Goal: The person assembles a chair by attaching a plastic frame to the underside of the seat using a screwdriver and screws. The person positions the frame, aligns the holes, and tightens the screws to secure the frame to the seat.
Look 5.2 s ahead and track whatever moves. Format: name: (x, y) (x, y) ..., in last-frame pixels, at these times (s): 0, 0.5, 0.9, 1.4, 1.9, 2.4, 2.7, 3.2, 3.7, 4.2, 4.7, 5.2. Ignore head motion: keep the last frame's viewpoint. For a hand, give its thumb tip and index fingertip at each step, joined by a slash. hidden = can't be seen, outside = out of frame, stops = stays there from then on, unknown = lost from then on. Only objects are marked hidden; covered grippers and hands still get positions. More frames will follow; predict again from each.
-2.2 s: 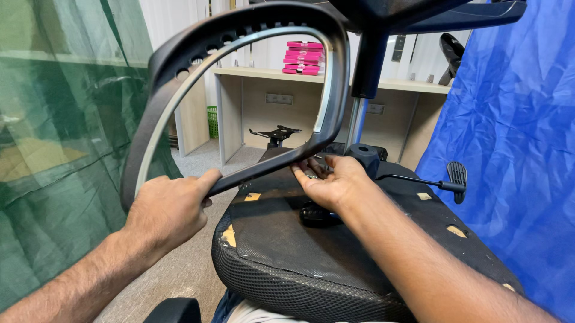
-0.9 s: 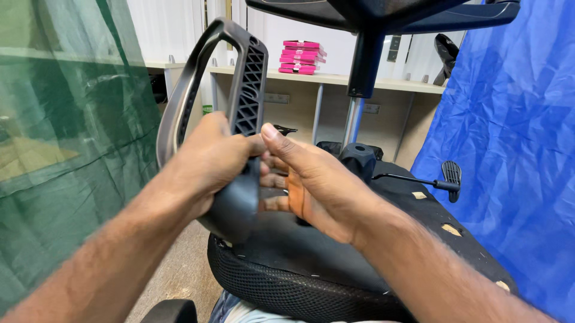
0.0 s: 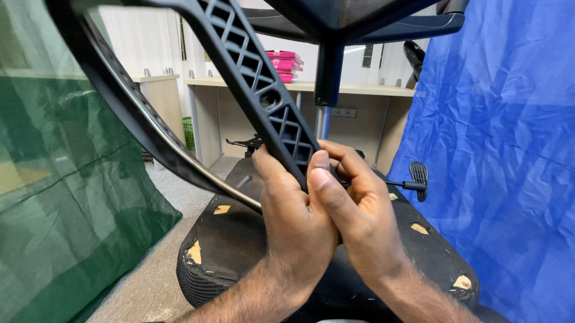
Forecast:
black plastic armrest frame: (202, 99) (423, 52) (528, 101) (572, 132) (543, 205) (482, 270) (482, 249) (452, 239) hidden hidden hidden hidden
black-handled screwdriver: (302, 235) (302, 235) (302, 235) (302, 235) (302, 235) (302, 235) (302, 235) (302, 235) (302, 235) (302, 235) (302, 235) (314, 201)
left hand: (323, 154)/(300, 153) (433, 130)/(433, 99) (524, 185)/(545, 169) (518, 184)/(532, 169) (502, 213)/(493, 213) (470, 242)/(463, 239) (450, 251)/(447, 237) (430, 260)/(426, 248) (439, 265)/(437, 241) (420, 245)/(421, 218) (293, 159)/(297, 167) (270, 190)/(264, 185)
right hand: (320, 177)/(309, 149) (431, 134)/(407, 120) (543, 175)/(482, 123) (533, 166)/(499, 143) (517, 196)/(477, 191) (469, 228)/(452, 232) (453, 230)/(442, 236) (414, 223)/(411, 230) (429, 211)/(424, 218) (414, 191)/(408, 190) (312, 222)/(311, 206) (314, 219)/(307, 186)

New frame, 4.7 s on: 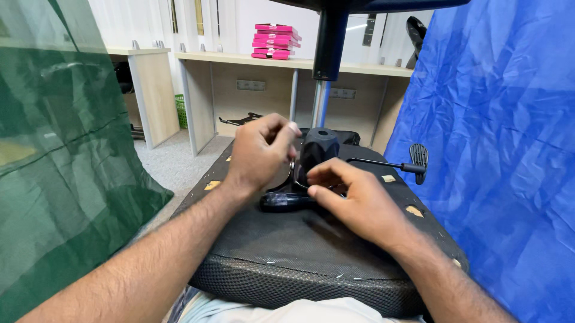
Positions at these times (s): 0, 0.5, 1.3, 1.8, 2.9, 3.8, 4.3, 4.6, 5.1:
black-handled screwdriver: (296, 201) (314, 172) (367, 141) (373, 142) (371, 142) (376, 145) (371, 144) stops
left hand: (294, 128)/(298, 136) (267, 163)/(261, 158) (352, 121)/(353, 106) (382, 136)/(382, 128) (376, 136)/(366, 123) (382, 145)/(381, 126) (373, 144)/(369, 127) (374, 145)/(379, 127) (372, 148)/(368, 131)
right hand: (314, 192)/(313, 177) (316, 189)/(309, 156) (366, 111)/(384, 88) (396, 96)/(396, 84) (372, 112)/(398, 89) (387, 114)/(406, 89) (367, 118)/(399, 89) (382, 116)/(397, 90) (365, 116)/(391, 92)

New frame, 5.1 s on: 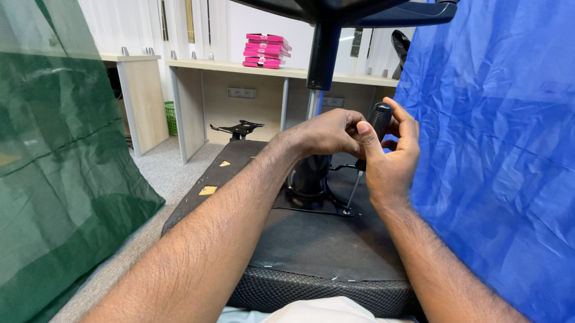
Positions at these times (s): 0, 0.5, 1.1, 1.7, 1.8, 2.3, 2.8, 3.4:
left hand: (367, 155)/(363, 139) (366, 148)/(371, 133) (368, 148)/(375, 131) (372, 152)/(375, 134) (369, 150)/(377, 132) (370, 155)/(370, 140) (370, 155)/(368, 142) (367, 154)/(375, 136)
right hand: (360, 124)/(385, 102) (379, 121)/(392, 99) (385, 125)/(393, 102) (376, 124)/(393, 103) (384, 125)/(392, 103) (366, 126)/(392, 106) (377, 129)/(399, 108) (373, 124)/(391, 105)

